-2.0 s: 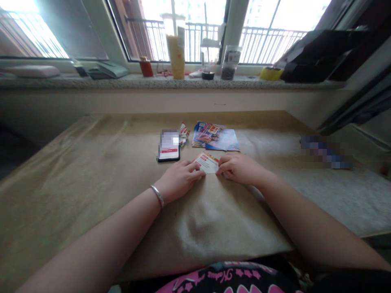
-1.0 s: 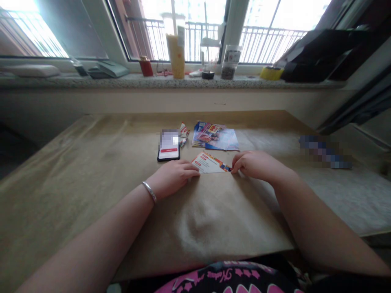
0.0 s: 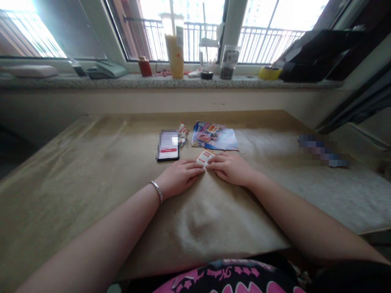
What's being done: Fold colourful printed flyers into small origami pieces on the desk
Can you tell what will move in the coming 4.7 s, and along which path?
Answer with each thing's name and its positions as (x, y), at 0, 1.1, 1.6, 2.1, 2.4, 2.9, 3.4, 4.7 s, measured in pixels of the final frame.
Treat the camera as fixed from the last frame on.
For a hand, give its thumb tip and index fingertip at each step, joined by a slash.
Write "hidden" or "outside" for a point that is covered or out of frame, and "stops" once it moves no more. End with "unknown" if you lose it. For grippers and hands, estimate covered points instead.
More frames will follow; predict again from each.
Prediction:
colourful printed flyer square: (206, 161) (205, 162) (204, 163) (204, 163) (204, 163) (204, 163) (204, 164) (203, 171)
left hand: (199, 176)/(206, 172) (190, 175)/(197, 174) (186, 174)/(193, 175) (184, 173)/(190, 177) (181, 173)/(188, 178) (174, 173)/(181, 179) (178, 174)/(187, 177) (189, 180)/(197, 175)
right hand: (215, 170)/(206, 169) (213, 170)/(206, 171) (214, 170)/(206, 171) (213, 170)/(206, 171) (213, 170)/(206, 170) (214, 170)/(207, 171) (214, 171)/(206, 171) (213, 165)/(212, 162)

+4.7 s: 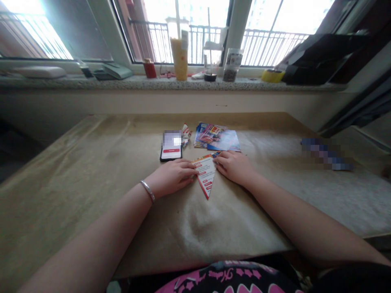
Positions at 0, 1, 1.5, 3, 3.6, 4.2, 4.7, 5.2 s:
colourful printed flyer square: (206, 171) (209, 176) (207, 172) (206, 168) (210, 167) (214, 166) (215, 167) (209, 173)
left hand: (193, 180)/(200, 175) (195, 181)/(201, 175) (193, 181)/(203, 174) (202, 179)/(204, 169) (200, 180)/(201, 159) (200, 179)/(206, 172) (202, 182)/(206, 172) (204, 194)/(210, 173)
right hand: (216, 165)/(215, 162) (213, 175)/(208, 169) (218, 186)/(204, 165) (212, 177)/(213, 177) (218, 167)/(223, 170) (226, 161)/(231, 164) (228, 162)/(234, 165) (222, 171)/(230, 174)

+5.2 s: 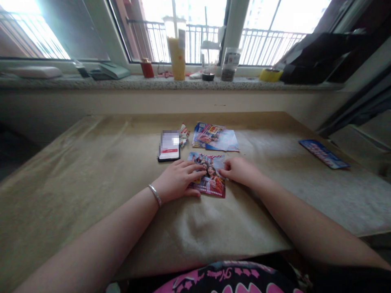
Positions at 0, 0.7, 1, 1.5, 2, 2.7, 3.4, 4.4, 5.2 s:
left hand: (202, 195)/(207, 173) (198, 186)/(205, 177) (197, 184)/(203, 178) (202, 199)/(209, 171) (201, 187)/(205, 173) (198, 180)/(203, 175) stops
right hand: (220, 171)/(228, 175) (217, 173)/(205, 170) (219, 176)/(208, 173) (223, 186)/(209, 173) (219, 192)/(208, 172) (215, 179)/(206, 176) (227, 184)/(224, 187) (213, 168)/(210, 166) (213, 177)/(207, 171)

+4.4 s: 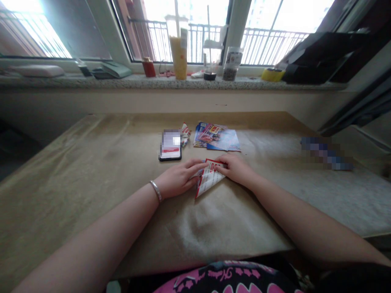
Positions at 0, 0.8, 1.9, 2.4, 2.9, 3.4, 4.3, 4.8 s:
left hand: (199, 178)/(209, 166) (200, 179)/(207, 177) (198, 176)/(202, 175) (201, 177)/(204, 172) (201, 177)/(206, 166) stops
right hand: (214, 167)/(212, 165) (214, 176)/(208, 171) (213, 173)/(202, 167) (213, 172)/(203, 166) (219, 173)/(209, 164) (224, 168)/(209, 160) (215, 176)/(207, 166) (215, 176)/(206, 165)

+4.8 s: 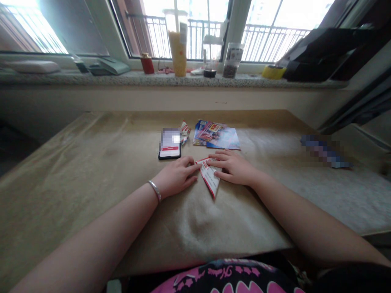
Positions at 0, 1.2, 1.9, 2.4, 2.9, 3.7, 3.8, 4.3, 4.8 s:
left hand: (198, 177)/(204, 166) (200, 176)/(208, 167) (201, 178)/(211, 170) stops
right hand: (214, 174)/(206, 164) (213, 173)/(205, 167) (216, 170)/(213, 172) (224, 171)/(222, 175) (227, 172)/(225, 176) (225, 168)/(228, 171) (225, 167)/(228, 171) (226, 161)/(227, 163) (226, 158)/(230, 162)

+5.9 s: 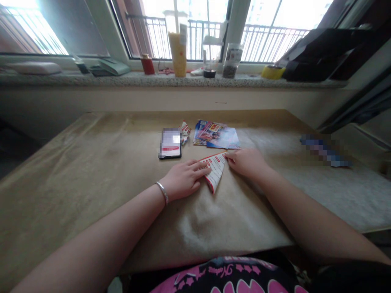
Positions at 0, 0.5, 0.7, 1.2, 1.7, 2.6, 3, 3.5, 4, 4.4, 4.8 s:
colourful printed flyer square: (214, 168) (215, 168) (215, 168) (215, 168) (214, 170) (210, 161) (208, 160) (207, 161) stops
left hand: (201, 181)/(212, 171) (201, 181)/(212, 171) (201, 181)/(212, 171) (201, 181)/(212, 171) (206, 178)/(211, 172) (202, 176)/(207, 174) (201, 177)/(210, 172) (198, 176)/(204, 174) (193, 175)/(200, 174) (188, 173)/(197, 174) (185, 172)/(192, 175)
right hand: (228, 158)/(228, 159) (229, 171)/(224, 172) (229, 172)/(225, 175) (228, 180)/(222, 182) (223, 176)/(218, 173) (216, 168)/(213, 157) (215, 168)/(208, 171) stops

